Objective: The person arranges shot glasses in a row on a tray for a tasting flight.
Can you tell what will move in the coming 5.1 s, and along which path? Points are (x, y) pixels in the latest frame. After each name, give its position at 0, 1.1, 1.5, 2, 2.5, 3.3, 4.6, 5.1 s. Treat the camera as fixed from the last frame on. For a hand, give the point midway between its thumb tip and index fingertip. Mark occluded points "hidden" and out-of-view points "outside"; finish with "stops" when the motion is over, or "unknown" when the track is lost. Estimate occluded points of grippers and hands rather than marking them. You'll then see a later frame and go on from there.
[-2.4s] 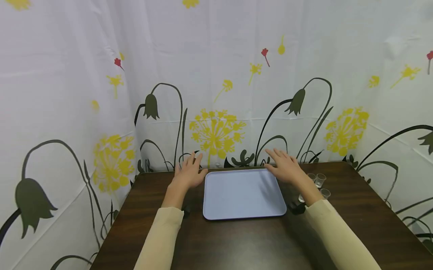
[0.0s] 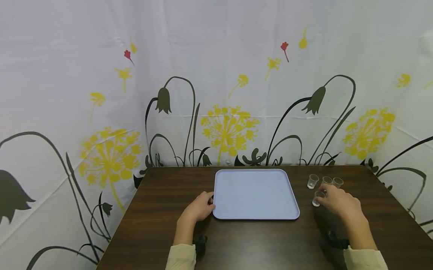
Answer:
clear shot glass: (318, 198) (309, 191) (290, 184) (270, 184) (252, 186) (234, 187) (233, 187) (231, 188)
right hand: (307, 194) (296, 189) (277, 184) (258, 184) (241, 184) (223, 186) (223, 184) (238, 183)

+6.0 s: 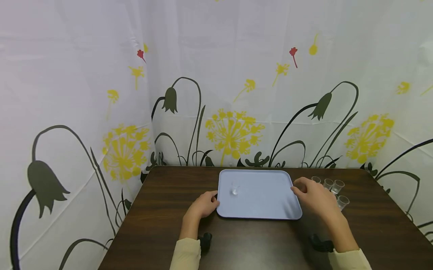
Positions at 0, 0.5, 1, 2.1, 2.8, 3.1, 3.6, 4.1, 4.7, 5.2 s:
clear shot glass: (328, 200) (328, 200) (328, 200) (329, 198) (328, 195) (326, 193) (323, 190) (314, 187) (296, 184) (284, 181)
right hand: (283, 186) (303, 184) (316, 187) (319, 194) (317, 193) (315, 192) (313, 192) (305, 190) (288, 186) (275, 182)

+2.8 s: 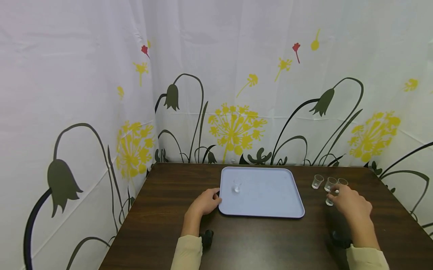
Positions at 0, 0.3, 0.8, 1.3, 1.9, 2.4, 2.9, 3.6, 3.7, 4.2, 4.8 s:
clear shot glass: (332, 197) (331, 194) (327, 191) (319, 189) (301, 186) (289, 183) (274, 183) (258, 185) (257, 185) (250, 185) (247, 185)
right hand: (320, 193) (318, 192) (316, 192) (309, 190) (292, 186) (279, 182) (263, 180) (249, 181) (247, 181) (241, 183) (238, 183)

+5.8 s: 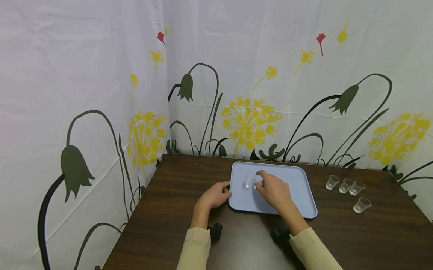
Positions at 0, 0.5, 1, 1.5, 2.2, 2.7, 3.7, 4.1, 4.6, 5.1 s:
right hand: (248, 179) (247, 178) (253, 179) (270, 183) (301, 179) (323, 180) (349, 189) (348, 195) (348, 199) (347, 203)

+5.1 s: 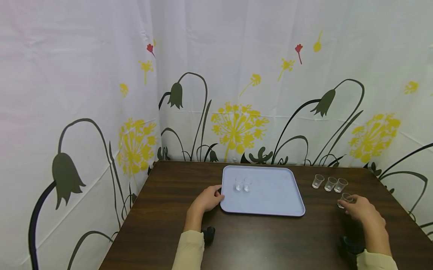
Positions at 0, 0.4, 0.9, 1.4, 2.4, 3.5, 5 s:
clear shot glass: (345, 200) (345, 198) (345, 195) (328, 190) (299, 185) (267, 183) (256, 184)
right hand: (333, 200) (334, 197) (332, 194) (318, 188) (289, 186) (256, 185) (247, 186)

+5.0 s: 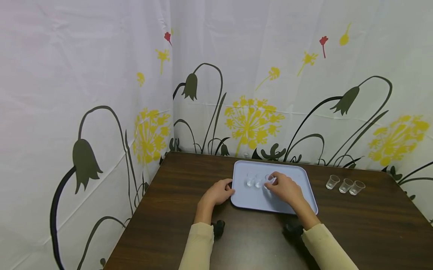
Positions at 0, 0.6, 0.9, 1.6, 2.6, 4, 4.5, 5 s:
clear shot glass: (332, 182) (332, 182) (332, 182) (332, 182) (334, 182) (326, 179) (321, 181) (322, 181)
right hand: (258, 182) (258, 183) (265, 185) (298, 175) (324, 174) (315, 177) (310, 178) (310, 178)

